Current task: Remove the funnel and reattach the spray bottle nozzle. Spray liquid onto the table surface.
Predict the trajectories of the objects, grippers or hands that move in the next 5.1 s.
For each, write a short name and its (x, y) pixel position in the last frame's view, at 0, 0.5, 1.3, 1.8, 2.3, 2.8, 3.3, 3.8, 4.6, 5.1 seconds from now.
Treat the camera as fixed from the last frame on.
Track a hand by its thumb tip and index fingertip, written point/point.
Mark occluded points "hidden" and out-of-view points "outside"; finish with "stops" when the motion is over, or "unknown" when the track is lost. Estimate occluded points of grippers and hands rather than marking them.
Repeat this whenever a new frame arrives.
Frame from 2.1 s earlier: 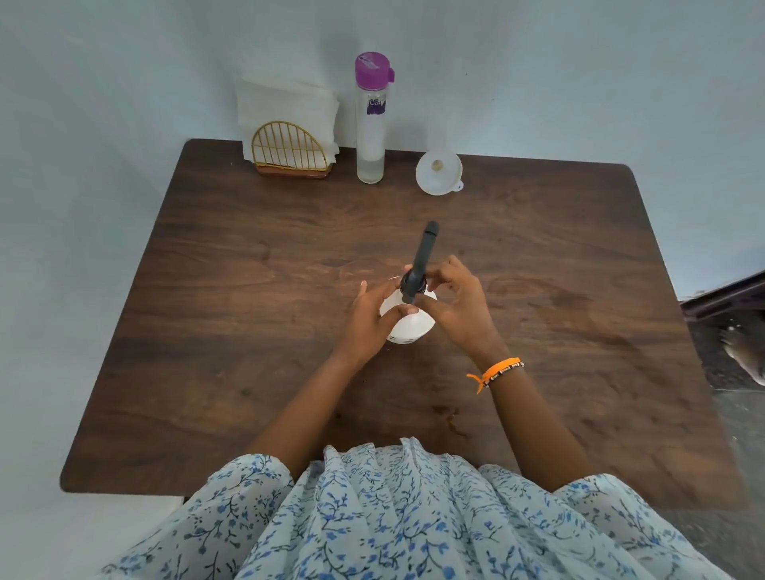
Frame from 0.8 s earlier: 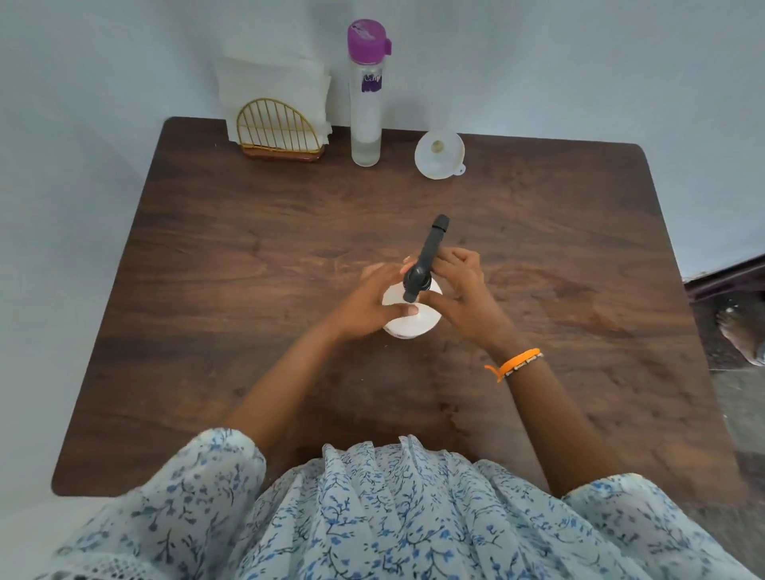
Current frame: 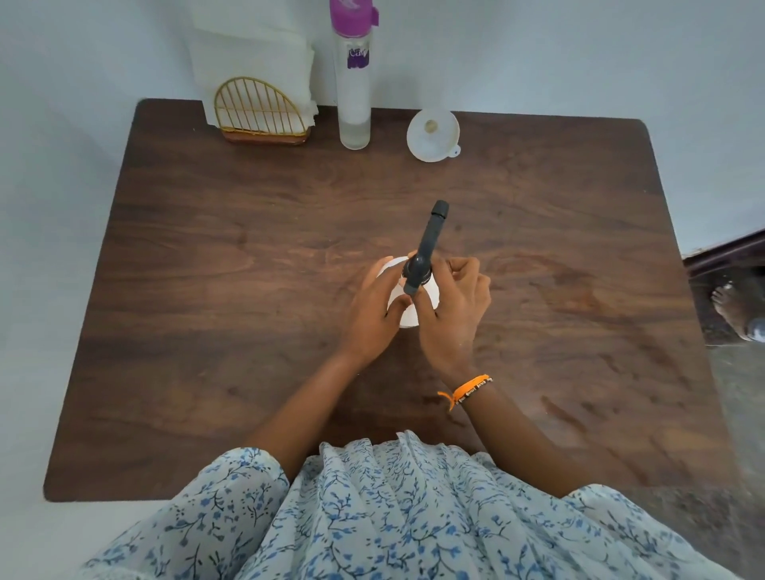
white spray bottle with black nozzle: (412, 291) (412, 292) (422, 323) (380, 339) (381, 330) (432, 337) (443, 323) (492, 324) (493, 322) (508, 323)
left hand: (406, 292)/(415, 259) (411, 301)/(420, 268) (418, 305)/(421, 273) (301, 317)/(309, 312) (305, 312)/(310, 302) (367, 301)/(376, 295) (394, 292)/(404, 286) (419, 292)/(429, 289) (436, 292)/(445, 289) (437, 292)/(448, 289)
right hand: (416, 282)/(419, 261) (397, 273)/(402, 259) (395, 260)/(421, 239) (321, 265)/(328, 289) (321, 249)/(327, 279) (413, 245)/(395, 278) (444, 230)/(425, 261) (478, 227)/(472, 262) (496, 227)/(483, 263) (528, 224)/(495, 260)

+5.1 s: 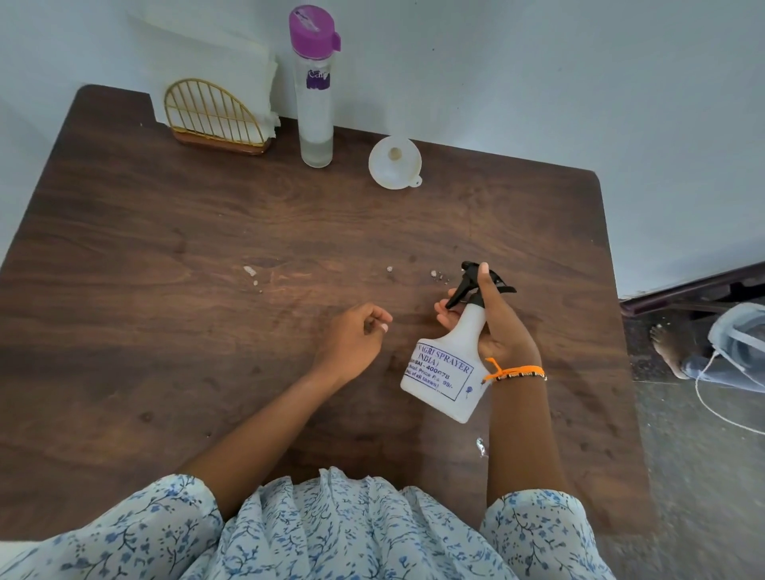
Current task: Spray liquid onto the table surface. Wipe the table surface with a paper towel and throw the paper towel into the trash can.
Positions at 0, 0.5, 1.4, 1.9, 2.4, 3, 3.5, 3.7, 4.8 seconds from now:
white spray bottle with black nozzle: (452, 360) (475, 292) (467, 156) stops
white paper towel: hidden hidden hidden hidden hidden hidden (186, 40) (178, 113) (274, 340)
left hand: (382, 324)/(393, 323) (402, 307)/(413, 307) (406, 252)/(419, 246) (394, 241)/(405, 232) (256, 230)/(261, 217) (218, 190)/(219, 176) (224, 197)/(226, 183) (209, 226)/(221, 213) (252, 329)/(242, 301)
right hand: (476, 266)/(443, 297) (530, 200)/(510, 204) (481, 110)/(508, 100) (477, 172)/(490, 172) (295, 185)/(291, 180) (236, 98)/(229, 68) (233, 60)/(222, 50) (227, 152)/(219, 123) (269, 357)/(258, 314)

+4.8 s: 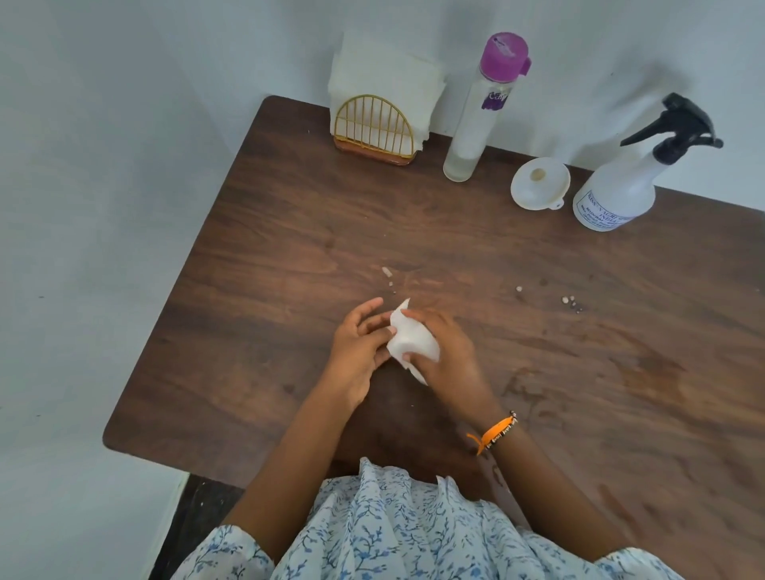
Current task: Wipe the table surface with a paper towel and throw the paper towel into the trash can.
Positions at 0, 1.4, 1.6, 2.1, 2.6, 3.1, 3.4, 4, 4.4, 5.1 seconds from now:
white paper towel: (412, 341) (374, 269) (387, 282) (373, 316) (417, 268) (428, 272) (402, 337) (584, 298) (500, 298) (517, 322)
left hand: (394, 327)/(385, 300) (359, 303)/(359, 293) (365, 301)/(366, 291) (353, 305)/(353, 294) (360, 305)/(362, 295) (358, 302)/(360, 291) (375, 301)/(379, 292) (472, 315)/(484, 305) (467, 317)/(482, 307) (474, 317)/(487, 307)
right hand: (407, 357)/(403, 315) (386, 283)/(376, 268) (403, 303)/(386, 282) (385, 338)/(377, 324) (424, 278)/(411, 264) (434, 287)/(426, 272) (413, 356)/(400, 345) (589, 320)/(580, 297) (503, 310)/(494, 302) (532, 341)/(518, 330)

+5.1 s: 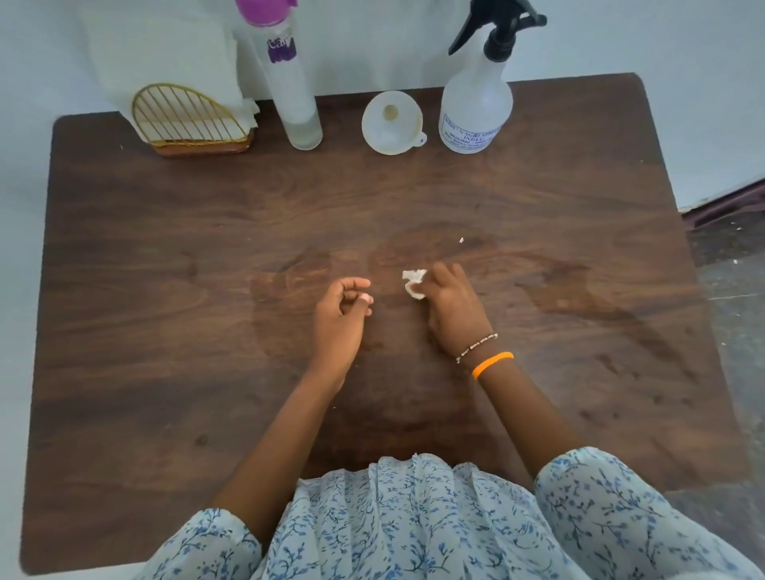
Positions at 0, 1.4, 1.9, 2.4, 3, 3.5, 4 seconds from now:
white paper towel: (414, 282) (427, 287) (417, 276) (421, 282) (396, 293) (344, 399) (425, 371)
left hand: (362, 297)/(369, 284) (395, 285)/(406, 272) (375, 283)/(382, 269) (382, 290)/(389, 277) (342, 297)/(348, 285) (308, 319)/(309, 309) (361, 363)/(372, 362)
right hand: (433, 297)/(418, 290) (432, 295)/(421, 287) (425, 285)/(416, 273) (431, 282)/(420, 279) (407, 297)/(400, 287) (342, 404)/(341, 382) (432, 374)/(425, 363)

